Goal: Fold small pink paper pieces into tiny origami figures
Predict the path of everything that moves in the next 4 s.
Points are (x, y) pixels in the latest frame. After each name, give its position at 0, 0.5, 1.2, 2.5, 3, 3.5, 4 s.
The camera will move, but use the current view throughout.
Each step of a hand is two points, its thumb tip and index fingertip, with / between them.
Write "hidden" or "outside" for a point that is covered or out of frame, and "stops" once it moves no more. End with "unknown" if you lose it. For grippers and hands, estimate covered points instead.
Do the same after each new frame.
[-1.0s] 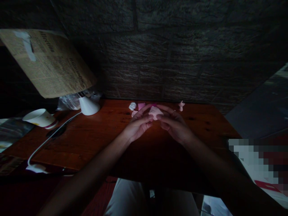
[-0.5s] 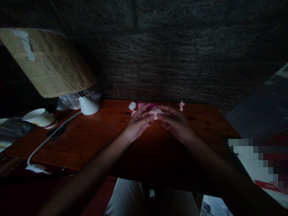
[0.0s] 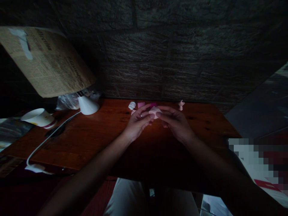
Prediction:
pale pink folded origami paper: (155, 112) (154, 113) (154, 114) (154, 116) stops
right hand: (156, 115)/(156, 108) (156, 115)/(156, 110) (156, 112)/(154, 110) (156, 114)/(155, 111) (155, 113)/(153, 114) (155, 114)/(152, 114) (156, 114)/(154, 112)

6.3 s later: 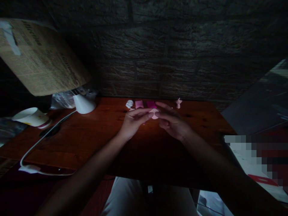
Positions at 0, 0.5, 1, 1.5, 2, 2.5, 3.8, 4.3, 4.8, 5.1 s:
left hand: (153, 115)/(154, 110) (156, 121)/(156, 109) (151, 113)/(149, 108) (152, 113)/(150, 108) (153, 116)/(150, 105) (151, 114)/(145, 110) (154, 115)/(149, 114) (152, 114)/(146, 112) (151, 113)/(147, 111) (150, 113)/(147, 107)
right hand: (155, 115)/(155, 105) (154, 116)/(154, 106) (155, 116)/(156, 104) (152, 117)/(154, 105) (154, 114)/(155, 105) (153, 114)/(152, 109) (155, 116)/(148, 113) (154, 116)/(148, 110) stops

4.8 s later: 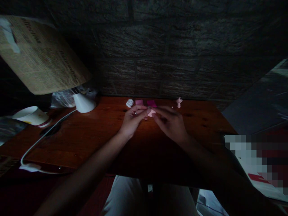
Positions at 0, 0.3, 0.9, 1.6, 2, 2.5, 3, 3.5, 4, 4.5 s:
right hand: (154, 115)/(148, 109) (155, 114)/(150, 109) (154, 115)/(148, 111) (155, 114)/(149, 110) (155, 115)/(149, 110) (155, 113)/(149, 109) (155, 114)/(147, 111) (159, 110)/(157, 106) (154, 111)/(153, 107) (154, 112)/(154, 106)

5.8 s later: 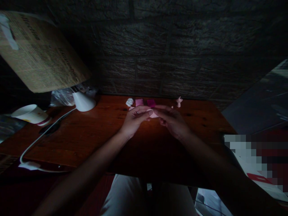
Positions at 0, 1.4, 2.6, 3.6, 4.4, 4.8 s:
pale pink folded origami paper: (153, 114) (153, 111) (154, 109) (152, 108) (153, 110) (154, 112)
left hand: (155, 114)/(152, 109) (152, 112)/(150, 109) (153, 113)/(150, 108) (154, 115)/(150, 104) (152, 109)/(152, 106) (152, 111)/(152, 109)

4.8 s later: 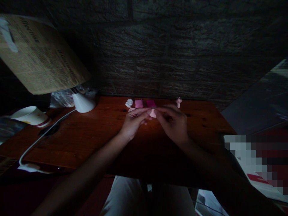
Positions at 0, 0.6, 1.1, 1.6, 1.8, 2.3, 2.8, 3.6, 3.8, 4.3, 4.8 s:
pale pink folded origami paper: (153, 113) (151, 108) (151, 107) (151, 107) (151, 108) (151, 107) (149, 107) (151, 110) (152, 109) (151, 109) (154, 110)
left hand: (151, 112)/(151, 109) (150, 111)/(147, 101) (151, 113)/(148, 105) (151, 114)/(149, 105) (151, 114)/(149, 105) (151, 112)/(149, 105) (147, 109)/(146, 99) (148, 107)/(146, 102) (148, 107)/(147, 105) (149, 107)/(150, 108) (154, 116)/(154, 108)
right hand: (157, 112)/(153, 110) (156, 111)/(154, 106) (157, 110)/(154, 109) (157, 111)/(153, 108) (156, 111)/(154, 107) (156, 110)/(154, 108) (153, 111)/(153, 104) (150, 115)/(151, 108) (150, 115)/(152, 106) (155, 109)/(154, 105) (158, 108)/(157, 106)

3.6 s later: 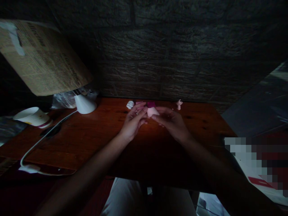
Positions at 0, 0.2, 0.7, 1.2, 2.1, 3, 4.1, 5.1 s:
pale pink folded origami paper: (153, 112) (153, 111) (152, 111) (156, 112) (154, 115) stops
left hand: (149, 109)/(147, 104) (149, 109)/(148, 107) (151, 109)/(151, 110) (155, 118)/(155, 110) (153, 115)/(155, 111) stops
right hand: (151, 117)/(152, 110) (151, 117)/(154, 108) (156, 112)/(156, 107) (160, 111)/(158, 108) (156, 115)/(153, 112) (156, 115)/(151, 112) (156, 114)/(153, 114) (158, 112)/(154, 111)

